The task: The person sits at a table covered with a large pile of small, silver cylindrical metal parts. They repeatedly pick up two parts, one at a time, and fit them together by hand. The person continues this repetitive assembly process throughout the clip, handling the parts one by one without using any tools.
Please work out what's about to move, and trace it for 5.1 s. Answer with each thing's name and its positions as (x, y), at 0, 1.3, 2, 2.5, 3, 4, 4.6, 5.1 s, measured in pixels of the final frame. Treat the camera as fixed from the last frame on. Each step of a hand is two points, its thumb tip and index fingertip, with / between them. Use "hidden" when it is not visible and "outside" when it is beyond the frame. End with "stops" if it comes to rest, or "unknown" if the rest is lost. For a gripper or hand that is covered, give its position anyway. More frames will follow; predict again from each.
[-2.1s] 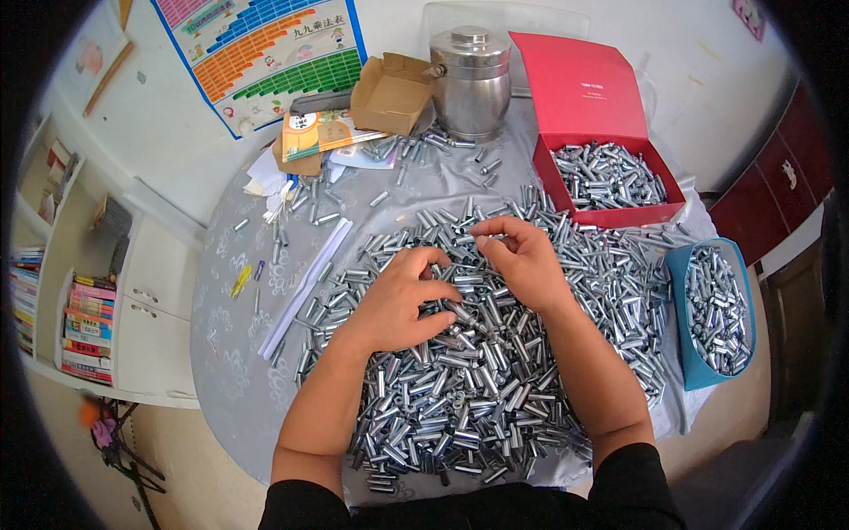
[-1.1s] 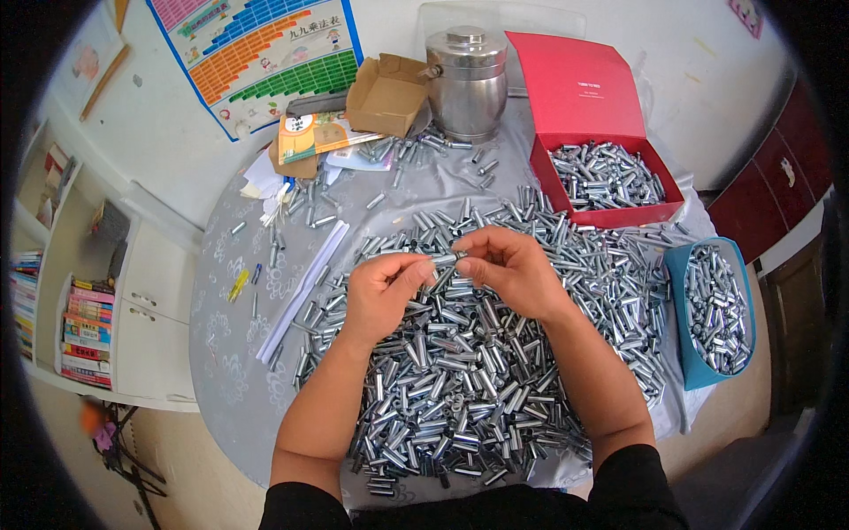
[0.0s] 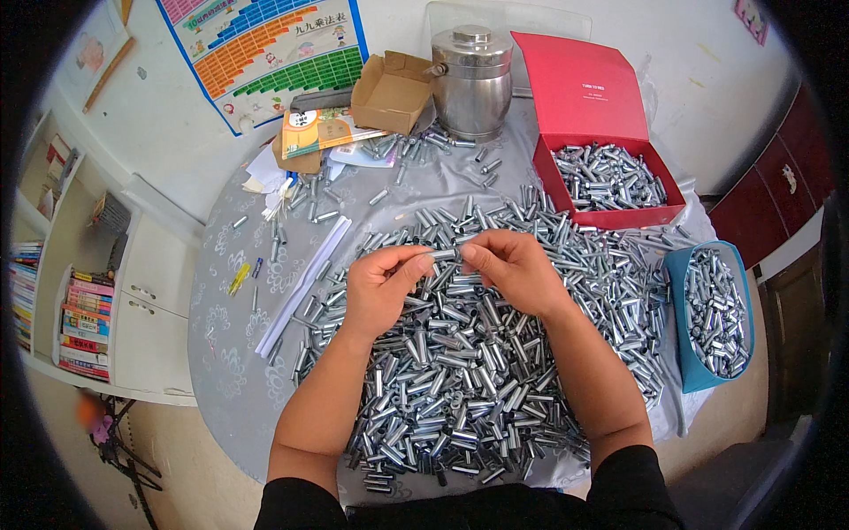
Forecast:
silver sleeve anchor bolt: (443, 254) (445, 255) (446, 260) (449, 257) (467, 239) hidden hidden hidden
silver sleeve anchor bolt: hidden hidden hidden hidden (440, 323) (429, 260) (443, 261) (448, 264)
left hand: (426, 262)/(429, 251) (424, 259)/(428, 252) (427, 262)/(431, 255) (425, 262)/(427, 251) (418, 331)/(428, 317) (427, 272)/(424, 250) (437, 272)/(432, 254) (433, 268)/(428, 272)
right hand: (463, 261)/(459, 249) (462, 259)/(460, 244) (457, 272)/(454, 247) (465, 264)/(462, 255) (480, 243)/(476, 231) (467, 250)/(464, 264) (465, 253)/(467, 270) (464, 259)/(468, 268)

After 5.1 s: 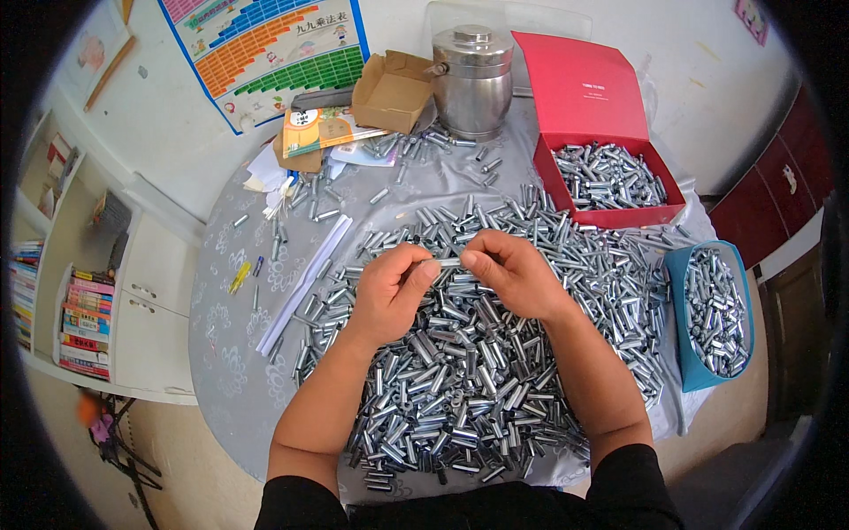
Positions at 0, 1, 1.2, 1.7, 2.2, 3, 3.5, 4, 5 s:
left hand: (434, 266)/(428, 270) (422, 252)/(421, 275) (421, 251)/(421, 274) (419, 251)/(418, 276) (418, 251)/(419, 275) (417, 250)/(416, 274) (420, 252)/(422, 274) (421, 255)/(426, 256) (442, 347)/(449, 326)
right hand: (464, 257)/(468, 267) (457, 267)/(455, 250) (456, 271)/(455, 253) (457, 267)/(456, 252) (459, 266)/(457, 254) (457, 270)/(456, 251) (457, 274)/(453, 243) (464, 260)/(462, 249) (493, 230)/(484, 228)

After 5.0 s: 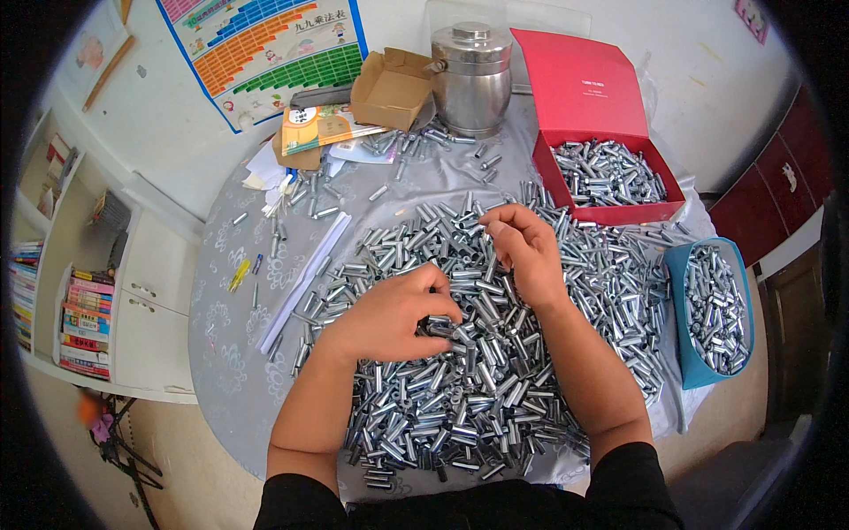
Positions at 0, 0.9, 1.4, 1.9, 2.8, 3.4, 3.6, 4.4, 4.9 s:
silver sleeve anchor bolt: (459, 333) (444, 256) (442, 251) (440, 250) (439, 249) (441, 251) (441, 247) (439, 251) (478, 247)
left hand: (441, 344)/(448, 322) (429, 265)/(431, 252) (426, 258)/(427, 251) (425, 256)/(427, 249) (423, 256)/(424, 248) (423, 255)/(424, 247) (420, 252)/(422, 245) (424, 257)/(428, 247) (412, 261)/(415, 259)
right hand: (493, 226)/(483, 224) (465, 249)/(471, 261) (459, 255)/(459, 249) (460, 258)/(458, 244) (459, 258)/(457, 242) (461, 259)/(457, 242) (465, 256)/(463, 235) (459, 260)/(456, 247) (495, 232)/(484, 228)

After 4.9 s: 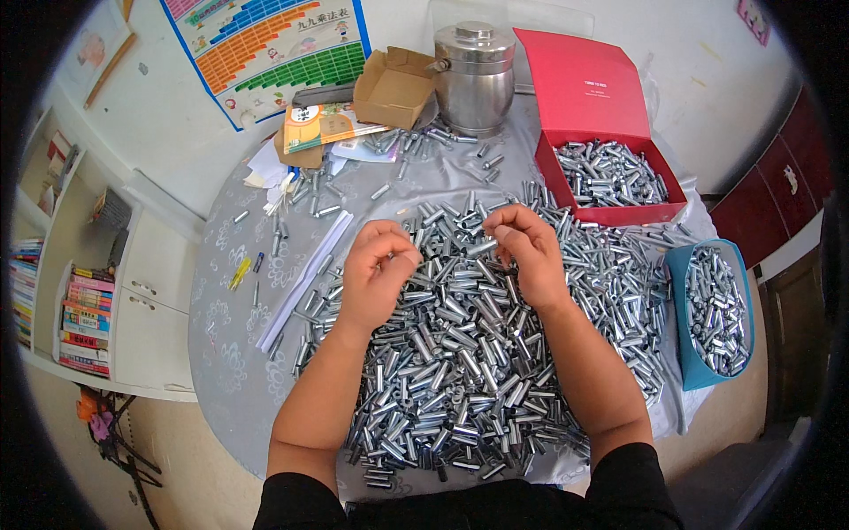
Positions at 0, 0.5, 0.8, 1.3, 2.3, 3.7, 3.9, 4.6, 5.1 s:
silver sleeve anchor bolt: hidden (483, 315) (479, 315) (452, 255) (448, 250) (445, 250) (445, 248) (437, 254) (436, 260)
left hand: (416, 260)/(418, 258) (467, 322)/(470, 303) (465, 318)/(467, 303) (438, 266)/(437, 249) (425, 249)/(431, 253) (422, 248)/(428, 252) (422, 246)/(428, 253) (418, 242)/(421, 267) (415, 242)/(416, 273)
right hand: (499, 231)/(487, 228) (514, 215)/(495, 220) (513, 212)/(495, 221) (474, 239)/(483, 258) (461, 261)/(462, 239) (462, 258)/(462, 242) (461, 258)/(462, 242) (458, 272)/(460, 253) (459, 274)/(455, 250)

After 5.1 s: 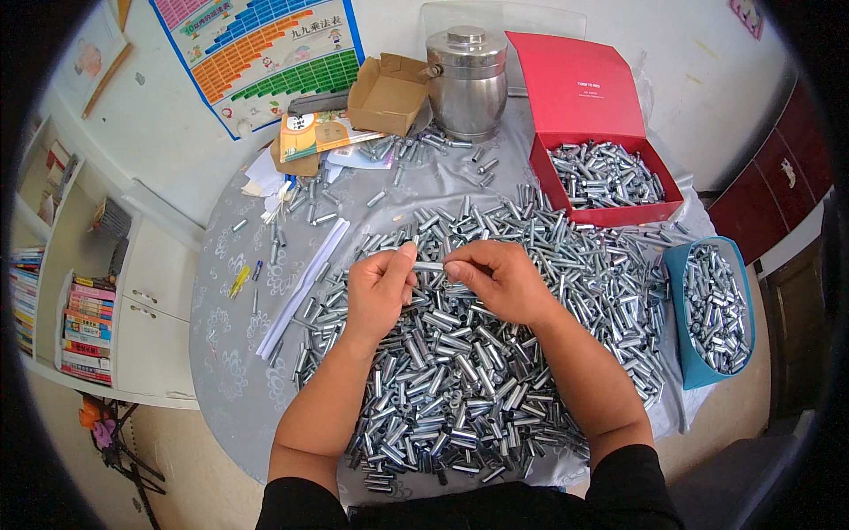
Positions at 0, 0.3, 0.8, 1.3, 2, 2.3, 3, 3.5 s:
left hand: (407, 249)/(409, 280) (408, 249)/(411, 280) (408, 247)/(413, 279) (397, 253)/(402, 276) (403, 261)/(415, 269) (399, 261)/(411, 269) (396, 259)/(409, 267) (443, 288)/(441, 262)
right hand: (452, 279)/(447, 256) (451, 276)/(449, 256) (453, 280)/(447, 249) (455, 278)/(455, 265) (518, 201)/(520, 196) (512, 199)/(509, 197) (477, 276)/(471, 262) (473, 242)/(472, 236)

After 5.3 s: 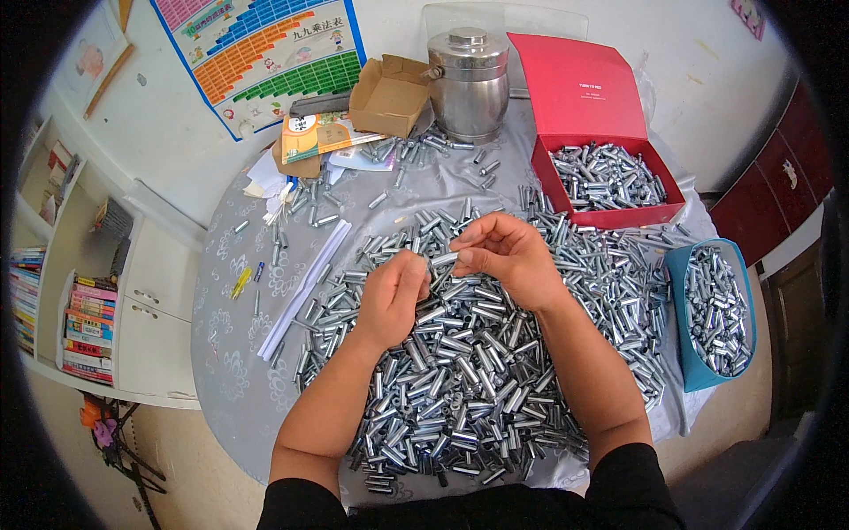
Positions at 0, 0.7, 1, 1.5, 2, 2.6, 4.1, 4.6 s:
left hand: (422, 267)/(424, 273) (425, 269)/(420, 265) (424, 270)/(422, 270) (429, 269)/(422, 276) (434, 271)/(425, 263) (433, 273)/(429, 256) (431, 284)/(426, 272) (424, 275)/(425, 258)

